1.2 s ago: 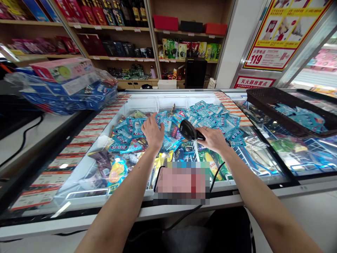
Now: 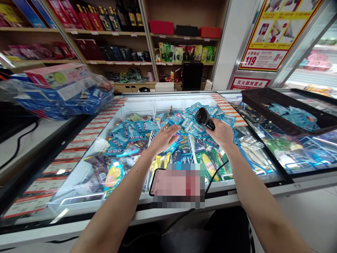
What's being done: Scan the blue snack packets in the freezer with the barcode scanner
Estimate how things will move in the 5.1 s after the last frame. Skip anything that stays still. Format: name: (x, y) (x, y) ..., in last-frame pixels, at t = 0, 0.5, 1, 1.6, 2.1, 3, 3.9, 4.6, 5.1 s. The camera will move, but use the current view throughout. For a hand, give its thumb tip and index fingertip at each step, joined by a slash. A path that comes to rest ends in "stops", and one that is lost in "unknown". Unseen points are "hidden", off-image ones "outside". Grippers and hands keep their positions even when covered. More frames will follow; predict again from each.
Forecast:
black handheld barcode scanner: (204, 118) (209, 116) (206, 118) (204, 119) (201, 121) (189, 131) (189, 129) (191, 128) (192, 129)
blue snack packet: hidden hidden hidden (181, 124) (177, 123) (170, 121) (170, 121) (156, 128) (148, 124)
left hand: (178, 137)/(182, 129) (194, 135)/(197, 123) (185, 137)/(187, 129) (183, 136)/(188, 124) (177, 127)/(172, 120) (166, 123)/(162, 121) (167, 123)/(162, 120) (163, 134)/(163, 131) (158, 130)/(162, 127)
right hand: (208, 127)/(210, 121) (212, 125)/(215, 119) (210, 127)/(212, 121) (208, 128)/(210, 122) (206, 130)/(207, 123) (196, 138)/(195, 129) (196, 138)/(195, 128) (198, 136)/(197, 127) (198, 136)/(197, 128)

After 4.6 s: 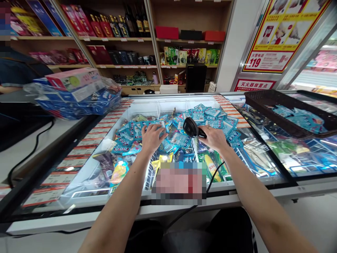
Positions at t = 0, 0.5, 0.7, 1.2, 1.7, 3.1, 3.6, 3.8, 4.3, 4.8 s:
black handheld barcode scanner: (193, 129) (194, 129) (193, 129) (194, 129) (194, 129) (187, 135) (186, 135) (187, 135) (185, 137) (188, 134)
blue snack packet: (160, 128) (153, 124) hidden hidden hidden hidden hidden hidden hidden hidden
blue snack packet: hidden hidden hidden hidden (173, 138) hidden (166, 127) (165, 127) (165, 127) (156, 127)
left hand: (166, 134)/(166, 130) (162, 129)/(165, 127) (172, 136)/(177, 132) (178, 140)/(178, 137) (179, 142)/(180, 139) unknown
right hand: (200, 136)/(199, 128) (200, 136)/(200, 128) (200, 136)/(199, 128) (201, 135)/(200, 128) (200, 136)/(200, 128) (195, 142)/(193, 133) (194, 143)/(192, 134) (194, 142)/(193, 133) (193, 144)/(191, 135) (196, 141)/(194, 132)

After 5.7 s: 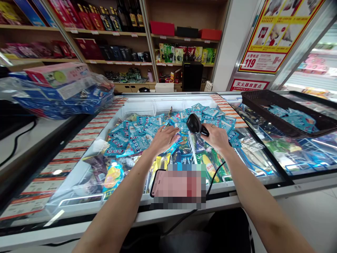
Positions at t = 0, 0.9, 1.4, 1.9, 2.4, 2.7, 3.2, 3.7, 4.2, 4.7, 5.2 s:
black handheld barcode scanner: (196, 125) (194, 126) (192, 129) (188, 132) (188, 132) (193, 127) (200, 121) (201, 121) (200, 122) (199, 122) (193, 129)
blue snack packet: hidden (176, 133) (165, 123) (169, 124) (169, 125) (160, 123) hidden hidden hidden hidden hidden
blue snack packet: hidden hidden hidden hidden hidden hidden hidden hidden (181, 126) (181, 122) (171, 124)
left hand: (179, 137)/(181, 131) (179, 140)/(183, 132) (163, 125)/(158, 121) (163, 125)/(161, 122) (163, 125)/(161, 122) (158, 124)/(152, 118) (168, 130)/(168, 130) (180, 130)/(182, 122) (183, 130)/(185, 128) (184, 128)/(179, 115) (168, 125)/(163, 122)
right hand: (202, 134)/(202, 126) (201, 134)/(200, 125) (199, 137)/(198, 128) (196, 140)/(195, 131) (195, 140)/(194, 131) (200, 135)/(200, 127) (206, 130)/(207, 123) (206, 131)/(207, 123) (206, 130)/(207, 123) (204, 131)/(205, 124) (200, 137)/(199, 129)

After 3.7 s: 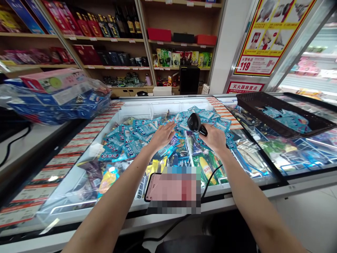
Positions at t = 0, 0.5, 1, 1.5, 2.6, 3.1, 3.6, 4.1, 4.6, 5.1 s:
black handheld barcode scanner: (196, 124) (195, 125) (194, 125) (188, 132) (184, 135) (186, 132) (188, 131) stops
blue snack packet: hidden (177, 130) (177, 126) (167, 128) (166, 127) (158, 123) hidden hidden hidden hidden
left hand: (176, 133)/(178, 125) (178, 134)/(180, 131) (180, 131)/(175, 118) (163, 128)/(159, 125) (164, 129)/(159, 125) (155, 126)/(149, 122) (150, 131)/(133, 121) (167, 131)/(166, 134) (172, 134)/(168, 130) (174, 134)/(170, 132)
right hand: (201, 133)/(202, 126) (201, 133)/(202, 126) (199, 134)/(200, 127) (195, 140)/(194, 132) (191, 143)/(191, 134) (193, 141)/(192, 131) (195, 138)/(195, 130) stops

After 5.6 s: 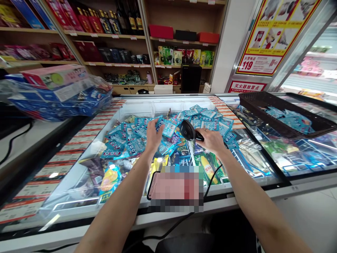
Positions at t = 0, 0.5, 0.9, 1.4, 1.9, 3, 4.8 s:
black handheld barcode scanner: (190, 131) (187, 134) (187, 134) (189, 131) (196, 124) (201, 122) (198, 128)
left hand: (164, 125)/(160, 119) (161, 124)/(158, 121) (163, 124)/(159, 122) (159, 124)/(156, 120) (171, 131)/(173, 130) (179, 127)/(180, 120) (181, 127)/(175, 117)
right hand: (197, 139)/(196, 131) (195, 141)/(193, 133) (195, 142)/(193, 133) (196, 139)/(195, 130) (202, 133)/(203, 125) (207, 130)/(208, 123) (204, 137)/(204, 128)

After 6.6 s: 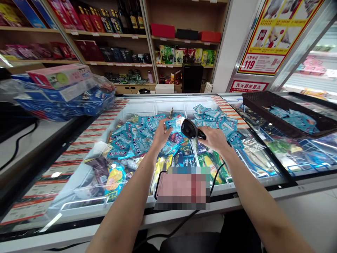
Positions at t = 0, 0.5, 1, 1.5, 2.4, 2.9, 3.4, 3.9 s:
black handheld barcode scanner: (191, 130) (202, 127) (205, 125) (204, 126) (201, 128) (196, 132) stops
blue snack packet: (174, 124) (159, 120) hidden hidden hidden hidden hidden hidden
left hand: (173, 128)/(170, 121) (158, 123)/(149, 116) (179, 133)/(181, 122) (183, 139)/(183, 131) (172, 127)/(174, 128) (175, 129)/(173, 121) unknown
right hand: (199, 137)/(198, 130) (208, 135)/(208, 128) (210, 134)/(212, 127) (209, 135)/(211, 128) (207, 136)/(207, 128) (203, 140)/(202, 131) stops

